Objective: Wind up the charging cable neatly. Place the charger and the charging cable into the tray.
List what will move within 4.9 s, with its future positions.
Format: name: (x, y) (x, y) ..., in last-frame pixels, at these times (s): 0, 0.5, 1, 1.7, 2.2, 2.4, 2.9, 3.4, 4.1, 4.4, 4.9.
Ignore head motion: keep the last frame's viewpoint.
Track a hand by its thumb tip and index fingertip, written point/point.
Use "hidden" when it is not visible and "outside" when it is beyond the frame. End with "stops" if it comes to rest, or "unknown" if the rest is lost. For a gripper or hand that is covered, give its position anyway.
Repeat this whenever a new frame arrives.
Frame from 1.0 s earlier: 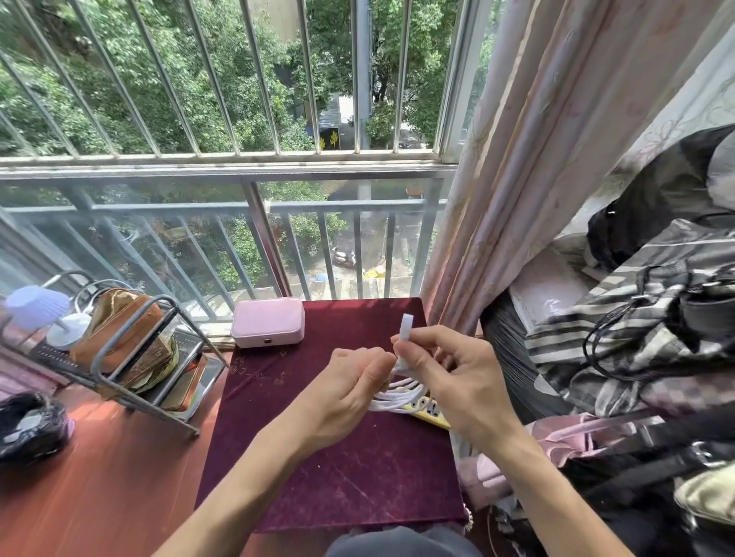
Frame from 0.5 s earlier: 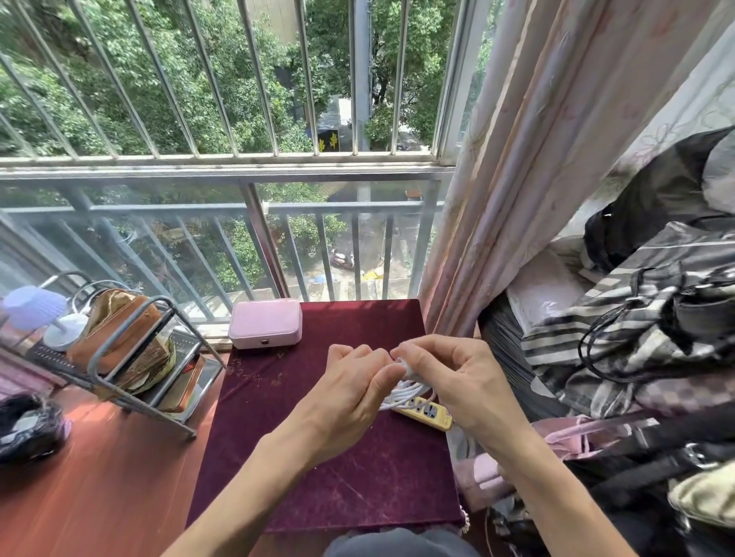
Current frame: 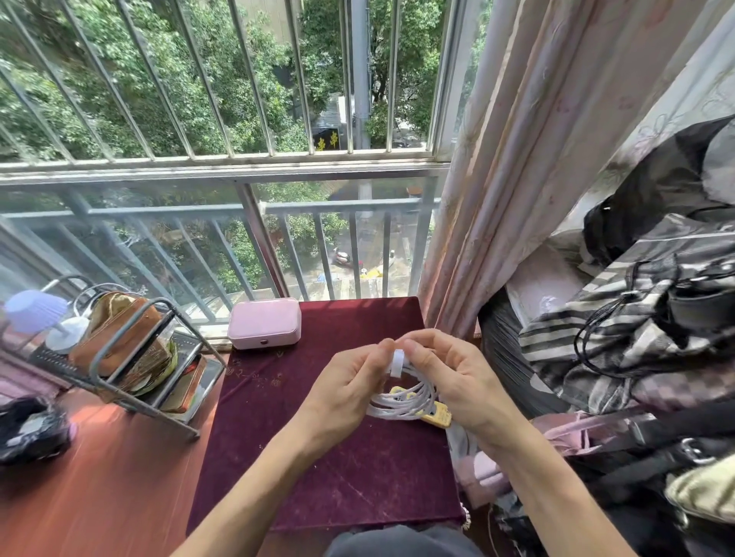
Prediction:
coiled white charging cable: (402, 394) (407, 384) (401, 385) (401, 384) (399, 381) (397, 381) (383, 375) (374, 391) (353, 417) (370, 459) (374, 482)
left hand: (389, 340)/(403, 387) (391, 333)/(425, 365) (383, 330)/(405, 368) (402, 353)/(401, 367) (401, 357)/(395, 374) (401, 357)/(391, 372) (396, 380)/(384, 383) (392, 430)/(383, 431) (335, 395)/(347, 408) (273, 472)/(263, 469) (252, 495)/(234, 500)
right hand: (405, 341)/(391, 344) (389, 378)/(406, 365) (388, 384)/(392, 377) (408, 352)/(407, 350) (401, 347)/(400, 352) (409, 343)/(396, 360) (404, 360)/(391, 369) (388, 408)/(383, 427) (366, 419)/(362, 432) (383, 460)/(382, 479) (384, 483)/(378, 493)

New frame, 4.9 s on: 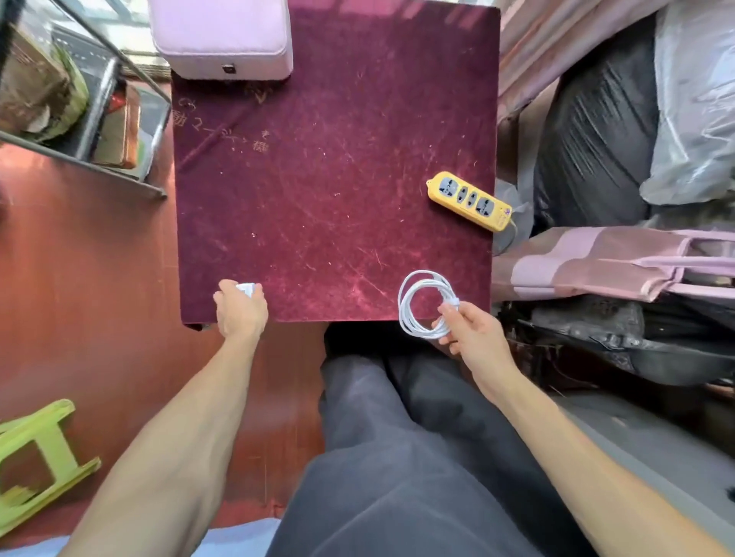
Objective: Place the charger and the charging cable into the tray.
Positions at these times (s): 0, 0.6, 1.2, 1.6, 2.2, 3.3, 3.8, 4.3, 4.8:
coiled white charging cable: (427, 304) (470, 312) (257, 433) (10, 535) outside outside outside outside outside
small white charger plug: (245, 291) (331, 349) outside outside outside outside outside outside outside
left hand: (257, 290)/(235, 294) (329, 342)/(337, 352) outside outside outside outside outside outside outside
right hand: (442, 307)/(433, 317) (493, 307)/(483, 324) (263, 423)/(293, 428) outside/(52, 516) outside outside outside outside outside

